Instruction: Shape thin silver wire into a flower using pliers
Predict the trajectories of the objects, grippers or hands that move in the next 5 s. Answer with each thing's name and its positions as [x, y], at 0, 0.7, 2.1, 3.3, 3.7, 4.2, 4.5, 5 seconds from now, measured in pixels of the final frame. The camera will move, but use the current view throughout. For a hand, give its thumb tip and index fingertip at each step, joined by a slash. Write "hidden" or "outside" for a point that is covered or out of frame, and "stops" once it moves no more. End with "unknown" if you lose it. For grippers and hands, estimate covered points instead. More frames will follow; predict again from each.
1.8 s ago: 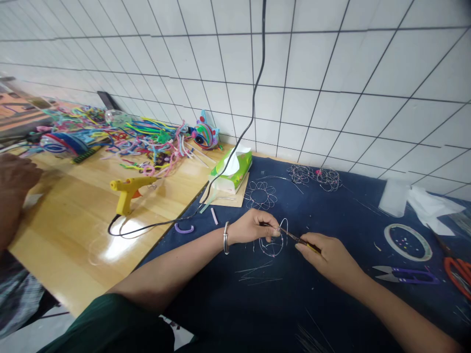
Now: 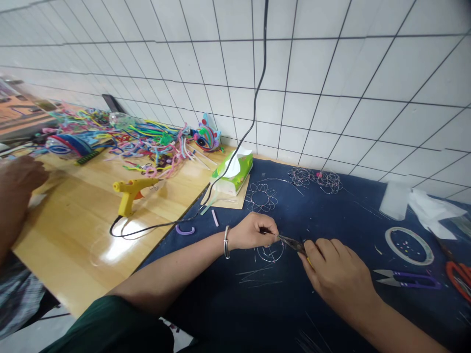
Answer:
yellow-handled pliers: [299, 247] [299, 245] [303, 243] [304, 247] [321, 233] [303, 240] stops
round silver wire flower frame: [270, 249] [274, 248] [273, 250] [270, 255] [271, 245] [276, 241] [276, 242] [276, 247]
left hand: [278, 239]/[276, 242] [275, 235]/[277, 239] [281, 238]/[276, 239] [281, 249]/[278, 246] [280, 236]/[276, 237] [277, 230]/[275, 234] [277, 231]/[275, 236] [280, 236]/[276, 239]
right hand: [306, 258]/[307, 246] [306, 254]/[308, 244] [306, 251]/[305, 243] [307, 253]/[302, 245] [324, 244]/[323, 233] [307, 250]/[309, 238] stops

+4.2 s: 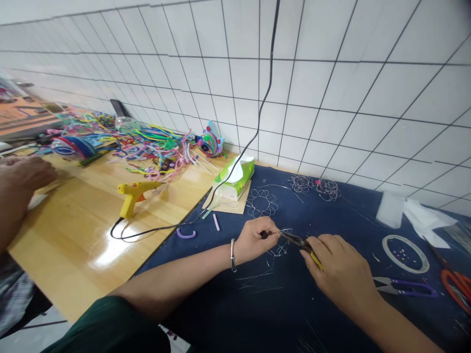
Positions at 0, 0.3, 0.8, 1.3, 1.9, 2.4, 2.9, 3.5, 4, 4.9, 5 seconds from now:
yellow-handled pliers: [303, 244] [301, 244] [301, 245] [303, 243] [301, 247] stops
round silver wire flower frame: [278, 245] [278, 246] [278, 250] [276, 251] [271, 256] [266, 261] [269, 259] [270, 256] [266, 261] [269, 255] [270, 251]
left hand: [279, 235]/[277, 238] [279, 235]/[277, 240] [282, 240]/[278, 243] [282, 240]/[279, 242] [281, 248]/[278, 248] [277, 255]/[277, 255] [279, 252]/[277, 252] [279, 249]/[278, 249] [278, 254]/[277, 253] [279, 246]/[277, 246] [279, 244]/[278, 244]
right hand: [308, 254]/[309, 242] [307, 253]/[307, 240] [308, 254]/[307, 240] [310, 251]/[310, 239] [310, 253]/[307, 242] [308, 257]/[305, 248] [305, 256]/[303, 249] [304, 258]/[303, 256] [304, 259]/[301, 252] stops

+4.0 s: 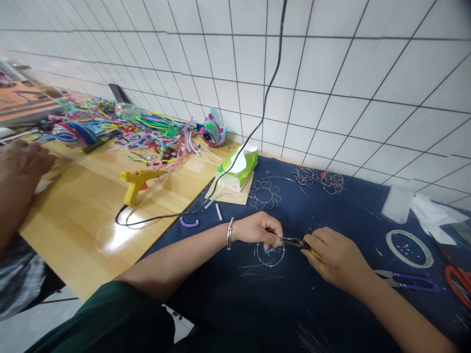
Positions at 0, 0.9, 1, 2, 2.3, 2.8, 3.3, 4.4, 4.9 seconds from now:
round silver wire flower frame: [270, 251] [272, 245] [274, 242] [279, 239] [279, 238] [276, 240] [276, 242] [277, 238] [282, 236]
left hand: [282, 245]/[280, 244] [283, 237]/[281, 238] [283, 235]/[282, 235] [286, 230]/[284, 232] [285, 230]/[283, 232] [285, 231]/[283, 233] [284, 235]/[284, 237] [284, 234]/[285, 233] [286, 230]/[285, 229]
right hand: [308, 250]/[305, 244] [305, 248]/[303, 244] [305, 248]/[303, 245] [308, 246]/[308, 252] [308, 246]/[311, 257] [308, 247]/[306, 250] [311, 246]/[308, 238] [307, 248]/[303, 244] [309, 245]/[305, 242]

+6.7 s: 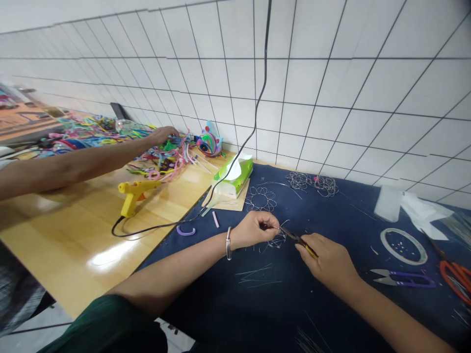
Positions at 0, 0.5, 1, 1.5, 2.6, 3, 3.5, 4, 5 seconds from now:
round silver wire flower frame: [276, 237] [275, 241] [274, 244] [271, 253] [268, 258] [267, 257] [266, 253] [267, 252] [276, 250]
left hand: [278, 232]/[277, 232] [280, 235]/[277, 235] [281, 237]/[277, 237] [279, 247]/[277, 245] [279, 253]/[277, 251] [278, 252]/[276, 250] [276, 249]/[275, 248] [277, 247]/[277, 246] [283, 239]/[281, 239]

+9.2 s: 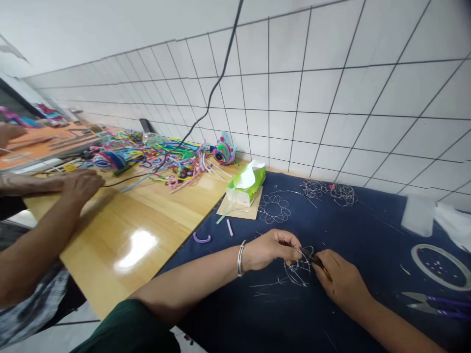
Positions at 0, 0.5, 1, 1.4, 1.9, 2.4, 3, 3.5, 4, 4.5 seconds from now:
yellow-handled pliers: [316, 260] [316, 259] [316, 258] [319, 255] [319, 255] [321, 257] [323, 254] [322, 256] [320, 255] [328, 253]
round silver wire flower frame: [298, 268] [298, 265] [297, 263] [294, 259] [294, 259] [294, 258] [296, 260] [295, 261] [293, 265] [291, 257]
right hand: [314, 265]/[314, 266] [317, 265]/[315, 266] [315, 265]/[314, 265] [320, 264]/[318, 260] [322, 264]/[321, 259] [324, 266]/[324, 262] [328, 263]/[325, 257] [325, 264]/[323, 261] [325, 264]/[323, 258] [331, 261]/[331, 255]

